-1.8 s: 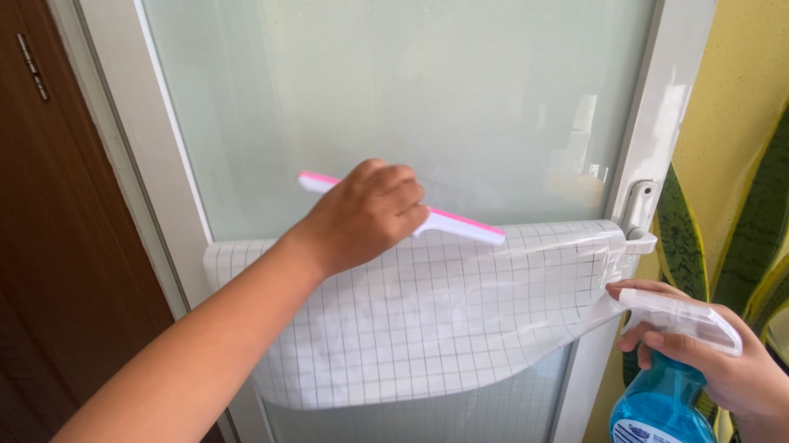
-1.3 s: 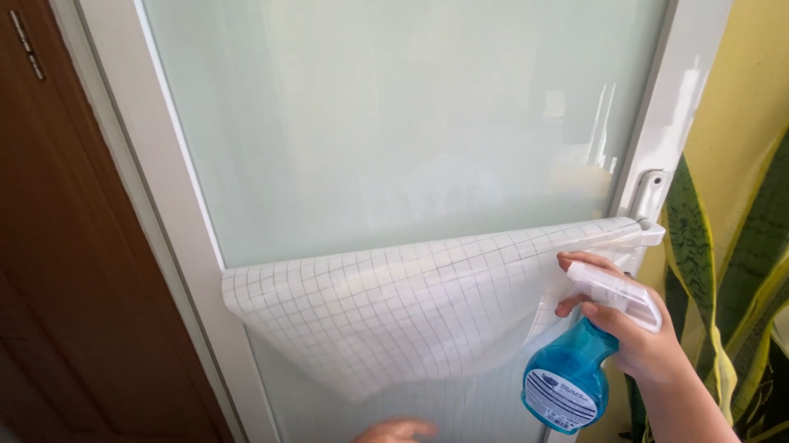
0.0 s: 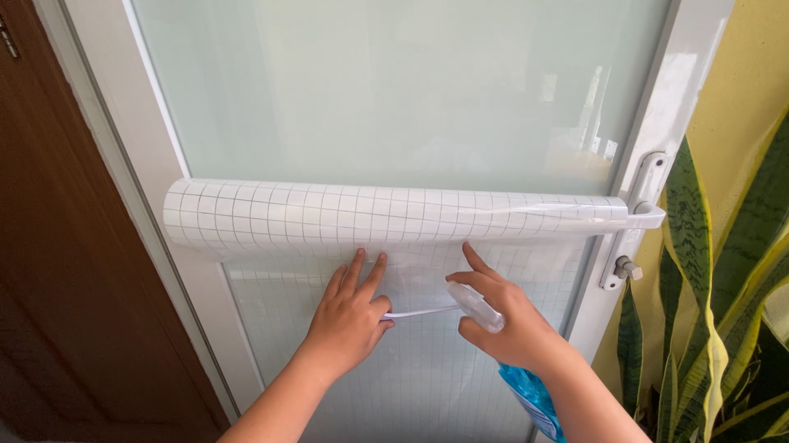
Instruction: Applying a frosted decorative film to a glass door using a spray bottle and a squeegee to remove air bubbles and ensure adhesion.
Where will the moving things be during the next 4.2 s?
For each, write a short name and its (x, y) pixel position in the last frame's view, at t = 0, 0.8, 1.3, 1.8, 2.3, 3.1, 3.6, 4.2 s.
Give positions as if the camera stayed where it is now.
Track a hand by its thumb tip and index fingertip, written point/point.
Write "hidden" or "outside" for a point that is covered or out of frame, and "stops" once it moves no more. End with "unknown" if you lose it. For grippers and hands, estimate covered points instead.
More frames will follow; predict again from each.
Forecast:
white and pink squeegee: (388, 316) (439, 148) (483, 140) outside outside (288, 89) outside outside
blue spray bottle: (518, 367) (511, 353) (507, 349) (508, 350) (501, 338) (498, 333) (498, 330) (492, 321)
frosted film sheet with grid backing: (407, 252) (408, 248) (413, 245) (413, 242) (409, 240) (412, 242) (419, 238) (413, 243)
left hand: (392, 320)/(374, 320) (405, 134)/(409, 157) (463, 143)/(462, 147) (346, 4)/outside outside (260, 90)/(285, 106) outside outside
right hand: (468, 324)/(446, 285) (463, 312)/(451, 260) (466, 302)/(449, 264) (466, 302)/(450, 263) (467, 302)/(450, 263) (471, 302)/(454, 267) stops

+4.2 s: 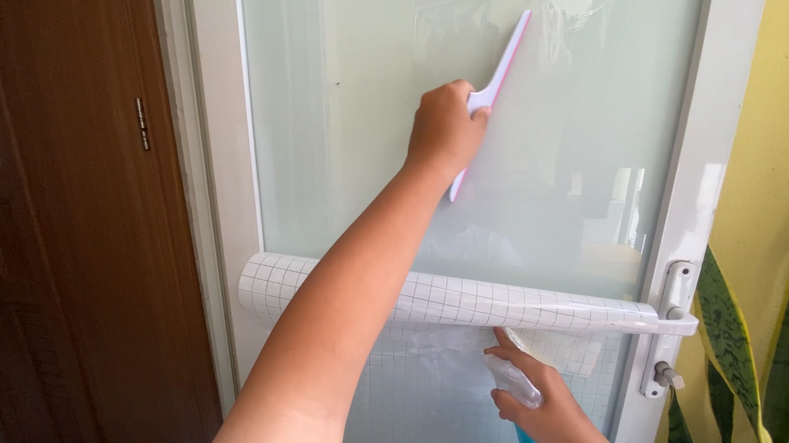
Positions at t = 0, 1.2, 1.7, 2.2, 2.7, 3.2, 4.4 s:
white and pink squeegee: (485, 102) (308, 94) (248, 90) (224, 98) (249, 99) (247, 83) (252, 95)
frosted film sheet with grid backing: (444, 326) (459, 325) stops
left hand: (480, 109)/(463, 120) (306, 95)/(292, 109) (245, 101)/(235, 104) (224, 105)/(211, 109) (244, 106)/(234, 106) (217, 95)/(227, 91) (247, 98)/(233, 102)

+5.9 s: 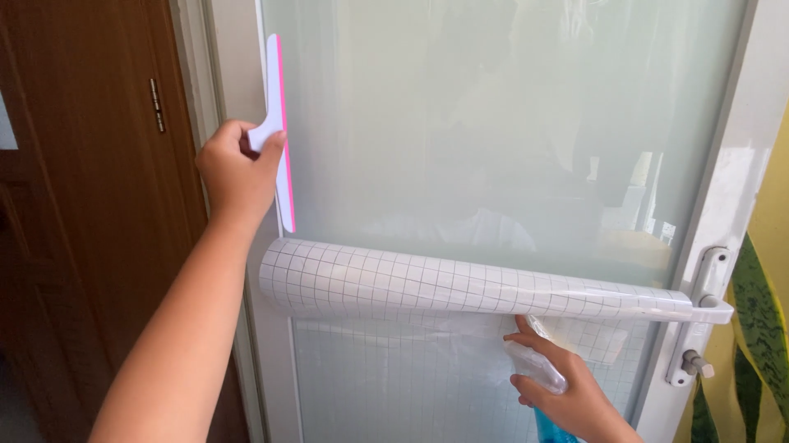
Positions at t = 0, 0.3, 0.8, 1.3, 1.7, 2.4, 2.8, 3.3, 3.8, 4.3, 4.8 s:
white and pink squeegee: (275, 132) (261, 123) (425, 385) (418, 373) (422, 373) (431, 350) (436, 349) (461, 341) (436, 351) (435, 356) (430, 379)
blue spray bottle: (546, 409) (548, 416) (550, 434) (555, 434) (610, 389) (620, 332) (492, 302) (391, 286) (496, 335) (733, 418) (736, 407)
frosted film sheet with grid backing: (469, 314) (465, 315) (455, 313) (456, 311) (443, 314) (444, 314) (456, 313) (471, 314) (465, 314) (452, 320) (428, 321)
left hand: (280, 138)/(262, 154) (265, 124)/(251, 131) (417, 382)/(410, 386) (385, 368)/(403, 374) (392, 373)/(413, 372) (412, 361)/(427, 319) (424, 365)/(430, 316) (433, 349)/(427, 357) (412, 361)/(430, 322) (399, 370)/(422, 353) (398, 386)/(423, 376)
right hand: (515, 380)/(500, 343) (514, 378)/(500, 343) (509, 381)/(496, 341) (510, 380)/(498, 341) (646, 301)/(630, 271) (654, 227)/(659, 196) (505, 191)/(504, 160) (365, 192)/(362, 160) (477, 223)/(461, 194) (736, 307)/(724, 264) (742, 352)/(739, 325)

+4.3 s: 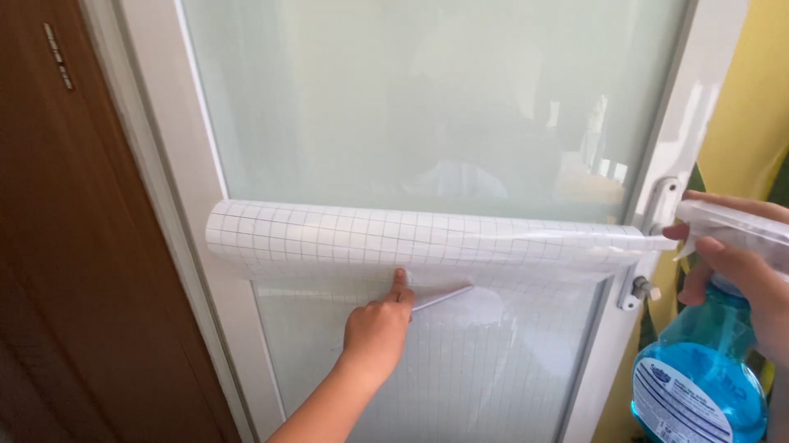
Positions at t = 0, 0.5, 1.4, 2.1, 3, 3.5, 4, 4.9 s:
white and pink squeegee: (411, 310) (408, 332) (424, 323) (394, 333) (415, 339) (418, 339) (422, 341) (408, 322)
blue spray bottle: (709, 348) (723, 341) (634, 306) outside outside outside outside hidden
frosted film sheet with grid backing: (425, 273) (402, 277) (402, 281) (474, 255) (441, 275) (441, 277) (433, 280) (419, 275)
left hand: (376, 327)/(398, 308) (377, 342)/(400, 330) (391, 339)/(411, 327) (394, 339)/(391, 329) (414, 342)/(413, 333) (416, 343)/(413, 332) (421, 348)/(421, 339) (413, 330)/(402, 323)
right hand: (694, 238)/(685, 197) (699, 279)/(697, 255) (563, 268)/(561, 246) outside outside outside (524, 400)/(520, 385) (469, 332)/(460, 304)

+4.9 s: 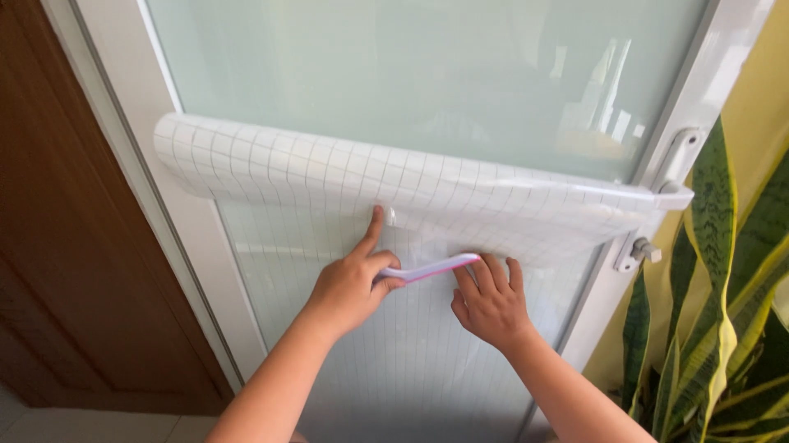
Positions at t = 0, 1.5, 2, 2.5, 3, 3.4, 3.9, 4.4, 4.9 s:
white and pink squeegee: (401, 274) (306, 104) (272, 88) (207, 49) (234, 51) (350, 125) (398, 122) (540, 159) (716, 18)
frosted film sheet with grid backing: (413, 228) (417, 176) (414, 176) (418, 170) (415, 172) (418, 170) (426, 166) stops
left hand: (406, 283)/(394, 275) (307, 105)/(288, 90) (268, 74)/(255, 80) (197, 35)/(197, 52) (228, 36)/(217, 52) (347, 99)/(336, 109) (393, 111)/(375, 134) (530, 256)/(518, 206) (426, 109)/(405, 50)
right hand: (462, 286)/(454, 258) (489, 72)/(518, 5) (554, 44)/outside outside (555, 30)/outside (441, 82)/outside (420, 151)/(427, 72) (545, 199)/(539, 162) (712, 22)/(738, 27)

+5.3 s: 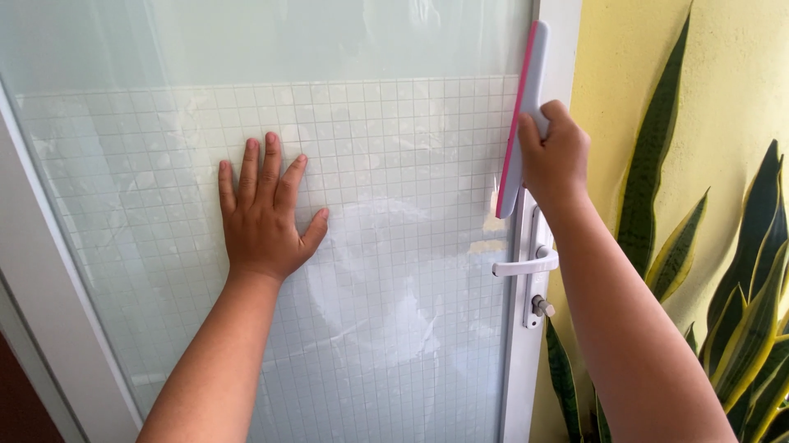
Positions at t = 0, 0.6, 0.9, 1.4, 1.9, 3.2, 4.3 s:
white and pink squeegee: (524, 121) (502, 297) (418, 412) (456, 405) outside outside outside
left hand: (326, 207)/(304, 159) (373, 326)/(369, 291) (410, 422)/(415, 427) outside/(330, 439) (348, 442)/outside outside outside
right hand: (528, 119)/(535, 128) (515, 298)/(506, 308) (418, 418)/(415, 421) (451, 418)/(448, 425) outside/(435, 435) outside outside

